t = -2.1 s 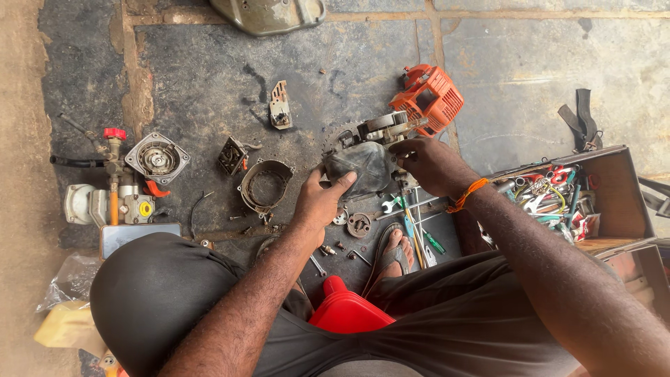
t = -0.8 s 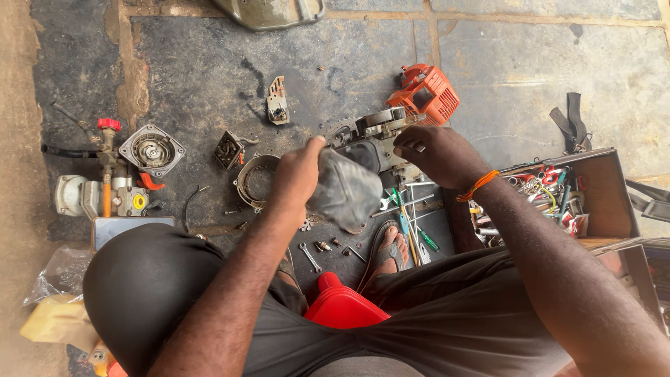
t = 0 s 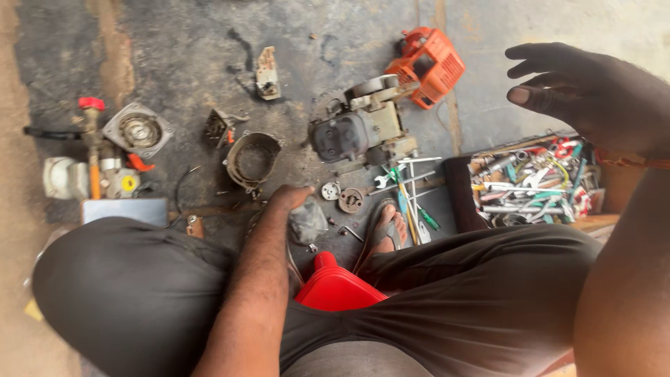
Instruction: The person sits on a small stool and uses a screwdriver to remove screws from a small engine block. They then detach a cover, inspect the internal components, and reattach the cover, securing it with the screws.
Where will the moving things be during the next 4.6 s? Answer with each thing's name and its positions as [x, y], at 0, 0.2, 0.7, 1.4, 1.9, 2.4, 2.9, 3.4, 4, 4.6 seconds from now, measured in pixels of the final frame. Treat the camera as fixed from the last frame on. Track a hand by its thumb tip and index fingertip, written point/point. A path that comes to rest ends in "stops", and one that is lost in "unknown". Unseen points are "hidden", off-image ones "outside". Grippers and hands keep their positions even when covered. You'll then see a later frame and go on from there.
small metal engine block: [361, 126] [361, 126] [361, 126] [361, 126] [365, 124] [360, 126] [361, 129] [357, 127] [353, 120] [357, 107]
square gray metal engine cover: [308, 221] [309, 218] [314, 214] [328, 214] stops
blue-handled screwdriver: [401, 198] [401, 198] [401, 198] [499, 156] [400, 94] [404, 89] [384, 109] hidden hidden hidden
left hand: [324, 186]/[304, 190] [322, 196]/[292, 193] [323, 189]/[295, 177] [347, 123]/[314, 96] [363, 166]/[336, 97] [363, 163]/[335, 104] [364, 161]/[336, 106] [364, 159]/[336, 104] [362, 159]/[334, 99] [368, 141]/[339, 97]
right hand: [514, 95]/[517, 54] [609, 113]/[610, 62] [395, 205]/[413, 188] [483, 147]/[489, 156] [400, 109]/[414, 95] [397, 105]/[415, 101] [377, 125]/[397, 118] [364, 138]/[379, 116] [341, 108]/[370, 116] [361, 112]/[364, 105]

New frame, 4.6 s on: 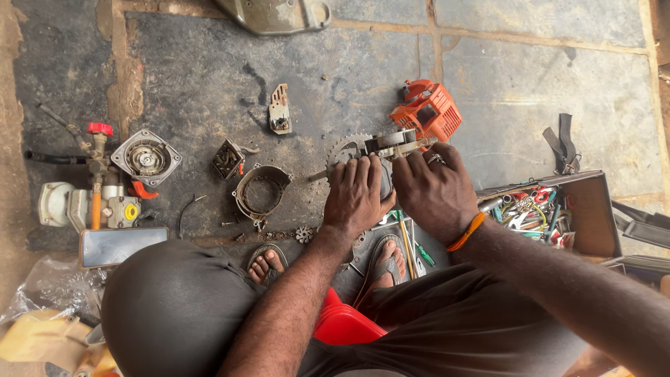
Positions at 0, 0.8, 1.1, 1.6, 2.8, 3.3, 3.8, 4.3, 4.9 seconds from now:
small metal engine block: [385, 162] [381, 172] [391, 178] [392, 171] [389, 170] [383, 167] stops
blue-handled screwdriver: hidden hidden hidden [421, 190] [411, 192] [405, 221] [402, 237] stops
small L-shaped hex key: [355, 268] [355, 268] [355, 268] [355, 268] [355, 268] [355, 268] [353, 271] [371, 232] [400, 168]
left hand: [394, 194]/[371, 154] [391, 211]/[381, 165] [393, 209]/[381, 164] [394, 187]/[372, 156] [395, 196]/[372, 153] [363, 174]/[369, 130] [367, 174]/[359, 127] [369, 173]/[361, 127] [375, 152]/[360, 128]
right hand: [405, 177]/[408, 172] [397, 197]/[394, 190] [391, 212]/[401, 176] [425, 163]/[428, 161] [435, 153]/[422, 158] [406, 214]/[423, 209] [361, 265]/[363, 266] [359, 270]/[356, 258] [398, 184]/[400, 179]

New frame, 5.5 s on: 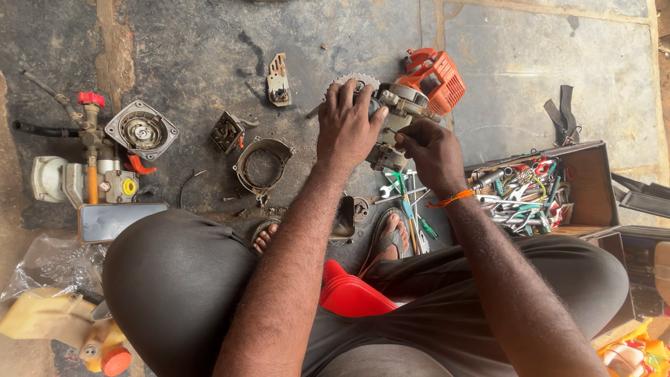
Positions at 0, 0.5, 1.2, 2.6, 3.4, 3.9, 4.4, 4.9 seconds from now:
small L-shaped hex key: [396, 134] [394, 133] [406, 134] [396, 127] [392, 136] [410, 145] [414, 148] [398, 136]
left hand: [384, 112]/[367, 88] [384, 113]/[368, 88] [379, 132]/[372, 87] [378, 131]/[370, 86] [378, 133]/[368, 90] [387, 126]/[360, 104] [391, 134]/[374, 121] [381, 132]/[363, 131]
right hand: [398, 137]/[400, 137] [397, 137]/[401, 137] [419, 148]/[415, 77] [401, 130]/[413, 131] [397, 145]/[400, 137] [441, 145]/[444, 126] [439, 153]/[439, 141] [407, 143]/[407, 142]

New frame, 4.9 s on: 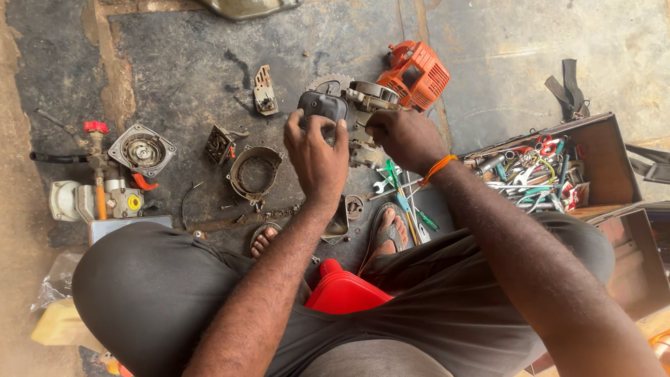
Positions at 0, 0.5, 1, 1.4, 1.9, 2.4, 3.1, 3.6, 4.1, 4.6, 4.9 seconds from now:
small L-shaped hex key: [363, 126] [362, 131] [362, 129] [364, 123] hidden hidden [375, 119] [377, 114] [370, 107] stops
left hand: [342, 123]/[325, 125] [367, 139]/[355, 129] [367, 149]/[359, 149] [346, 128]/[328, 88] [345, 126]/[329, 92] [357, 125]/[333, 89] [359, 127]/[339, 91] [361, 123]/[334, 83] [360, 122]/[324, 75] stops
right hand: [369, 131]/[371, 131] [371, 125]/[370, 129] [372, 129]/[372, 124] [367, 124]/[364, 118] [364, 121]/[360, 117] [365, 122]/[360, 117] [374, 110]/[380, 90] [384, 106]/[381, 77] [383, 94]/[377, 81] [379, 94]/[378, 84] [375, 91]/[379, 84]

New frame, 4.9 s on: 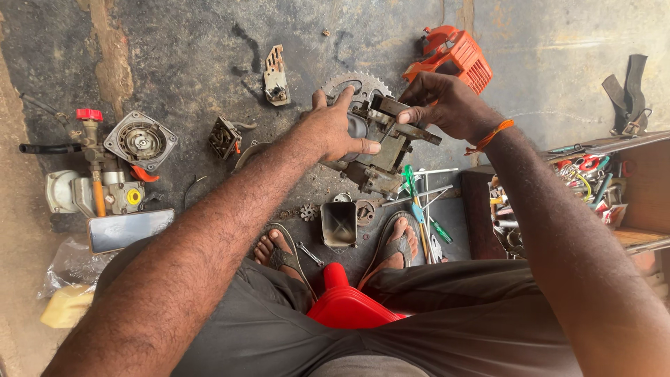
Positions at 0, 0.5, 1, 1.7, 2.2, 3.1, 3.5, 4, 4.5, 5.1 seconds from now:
small metal engine block: [381, 141] [379, 144] [380, 145] [369, 148] [363, 150] [364, 146] [364, 145] [371, 148] stops
small L-shaped hex key: [387, 132] [381, 128] [384, 129] hidden hidden hidden hidden hidden [384, 174] [363, 175]
left hand: [379, 150]/[345, 86] [376, 152]/[343, 84] [375, 152]/[341, 87] [365, 163]/[340, 90] stops
right hand: [401, 119]/[406, 106] [390, 119]/[415, 108] [396, 115]/[397, 105] [391, 152]/[366, 142] [373, 165]/[362, 149] [371, 163]/[365, 138] [390, 160]/[380, 145] [383, 153]/[372, 137] [382, 168]/[385, 164] [370, 165]/[374, 167]

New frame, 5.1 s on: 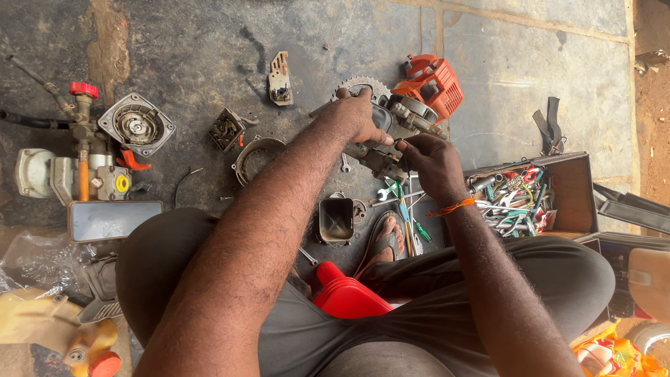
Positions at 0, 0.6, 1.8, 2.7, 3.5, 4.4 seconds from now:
small L-shaped hex key: [389, 154] [389, 154] [386, 153] [401, 157] [405, 158] [408, 158]
right hand: [399, 144]/[398, 148] [399, 147]/[399, 149] [392, 147]/[400, 150] [397, 174]/[421, 133] [406, 182]/[435, 119] [413, 178]/[436, 121]

